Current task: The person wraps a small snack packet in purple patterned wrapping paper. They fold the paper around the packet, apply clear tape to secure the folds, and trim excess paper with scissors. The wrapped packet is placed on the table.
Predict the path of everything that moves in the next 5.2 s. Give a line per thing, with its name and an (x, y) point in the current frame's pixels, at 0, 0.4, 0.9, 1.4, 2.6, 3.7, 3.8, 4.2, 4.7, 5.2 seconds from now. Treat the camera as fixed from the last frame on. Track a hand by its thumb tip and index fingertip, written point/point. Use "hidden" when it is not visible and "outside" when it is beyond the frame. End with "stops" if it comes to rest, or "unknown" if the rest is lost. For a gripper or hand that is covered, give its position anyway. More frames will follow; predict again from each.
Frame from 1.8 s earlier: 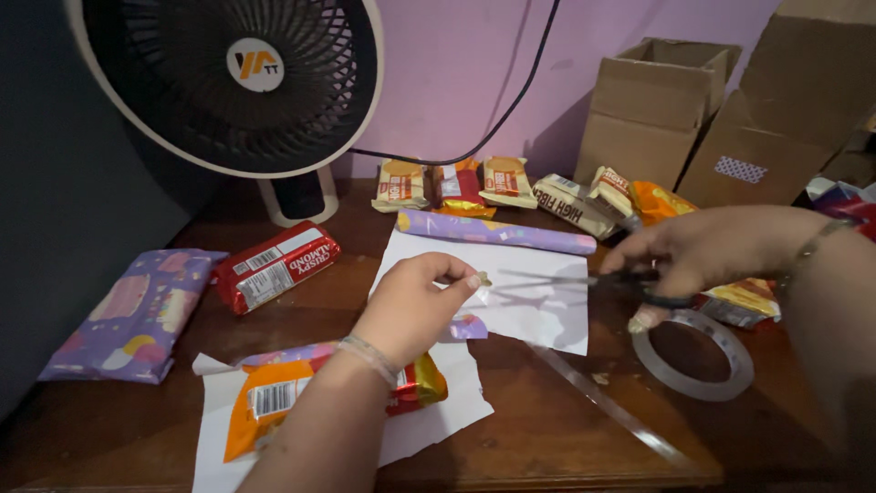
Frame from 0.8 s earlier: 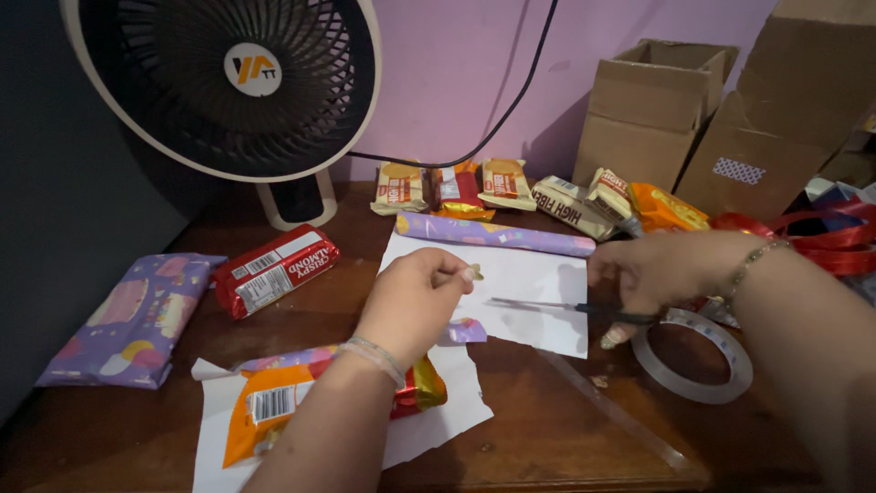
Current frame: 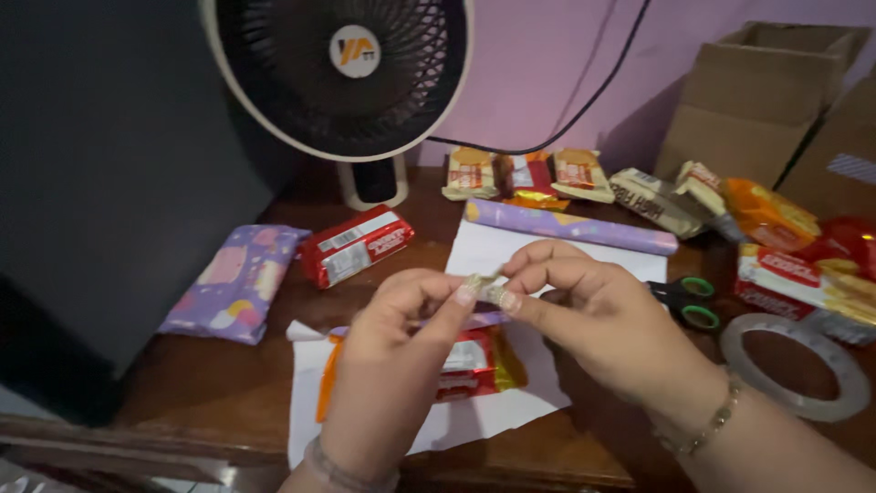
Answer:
orange and red snack packet: (445, 367) (394, 379) (385, 358) (376, 345) (398, 348) (415, 350) stops
cut sheet of purple patterned wrapping paper: (445, 404) (411, 417) (396, 386) (377, 385) (404, 384) (407, 376) stops
long strip of clear tape: (677, 393) (677, 393) (677, 393) (677, 393) (677, 393) (677, 393) (677, 393) (679, 387) (706, 354) (702, 354)
small piece of clear tape: (486, 289) (453, 313) (414, 341) (378, 368) (398, 359) hidden hidden hidden hidden hidden
left hand: (467, 302)/(469, 295) (358, 458)/(368, 427) (352, 397)/(348, 375) (361, 375)/(359, 359) (358, 403)/(381, 367) (579, 353)/(577, 338) (581, 342)/(581, 329) (588, 353)/(587, 330) (632, 340)/(606, 332) (658, 284)/(662, 297)
right hand: (512, 304)/(503, 302) (452, 461)/(426, 383) (449, 388)/(432, 331) (393, 382)/(398, 373) (398, 359)/(403, 341) (623, 326)/(635, 322) (662, 365)/(693, 371) (657, 391)/(675, 387) (703, 378)/(702, 382) (697, 377)/(685, 372)

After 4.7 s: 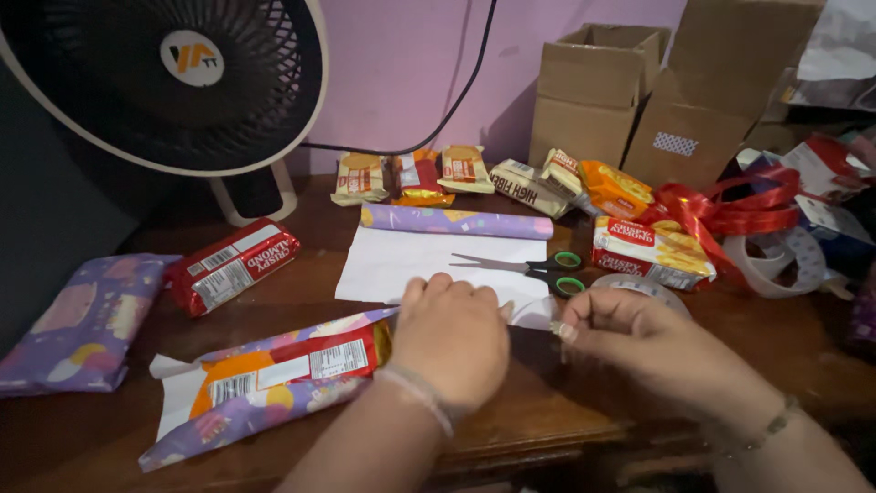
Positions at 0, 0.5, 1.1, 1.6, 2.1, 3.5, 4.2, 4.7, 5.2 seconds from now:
black and green scissors: (534, 270) (534, 270) (534, 270) (534, 270) (534, 270) (534, 270) (523, 256) (523, 256) (531, 250)
long strip of clear tape: (550, 318) (534, 321) (518, 324) (510, 335) (517, 341) (527, 325) (506, 264) (494, 226) (494, 228)
left hand: (502, 316)/(482, 313) (514, 259)/(523, 271) (463, 222)/(473, 235) (476, 238)/(466, 246) (475, 242)/(465, 242) (485, 234)/(483, 229) (484, 237)/(485, 225) (483, 242)/(485, 227) (490, 246)/(486, 232)
right hand: (569, 338)/(570, 342) (559, 339)/(551, 336) (552, 360)/(534, 324) (543, 378)/(546, 359) (526, 380)/(534, 332) (573, 277)/(549, 257) (577, 265)/(549, 239) (575, 262)/(546, 237) (563, 273)/(550, 240)

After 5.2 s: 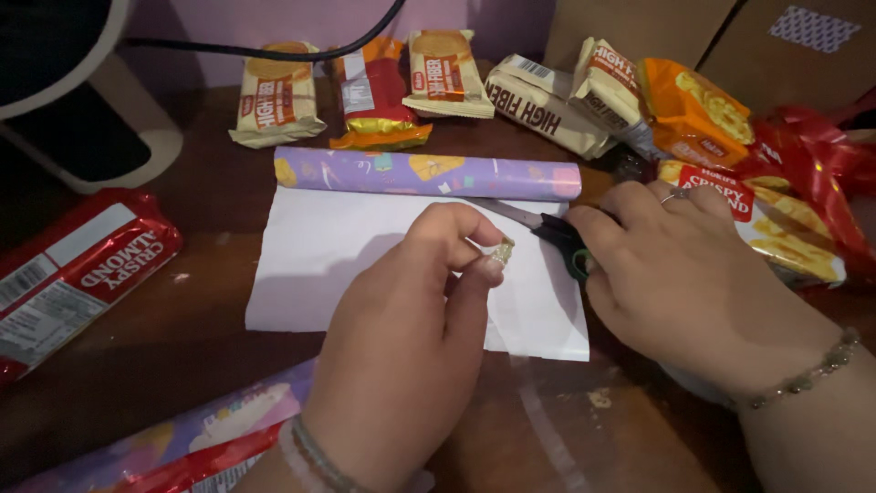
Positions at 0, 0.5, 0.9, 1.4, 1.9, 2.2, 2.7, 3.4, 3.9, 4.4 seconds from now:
black and green scissors: (550, 227) (563, 233) (550, 214) (589, 192) (687, 157) (543, 255) (692, 271) (627, 308) (622, 308) (673, 304)
long strip of clear tape: (527, 383) (539, 388) (534, 394) (548, 398) (536, 387) (535, 395) (535, 401) (537, 401) (542, 405) (550, 445)
left hand: (494, 269)/(487, 240) (485, 262)/(479, 234) (487, 261)/(480, 237) (491, 270)/(492, 242) (475, 268)/(483, 251) (494, 274)/(490, 257) (497, 279)/(491, 272) (500, 264)/(499, 269) (483, 260)/(482, 262) (457, 245)/(467, 227)
right hand: (602, 273)/(583, 214) (597, 280)/(610, 230) (592, 264)/(592, 202) (588, 247)/(613, 184) (679, 212)/(617, 160) (605, 293)/(553, 264) (710, 356)/(679, 280) (681, 364)/(649, 314) (654, 373)/(631, 327) (658, 337)/(741, 315)

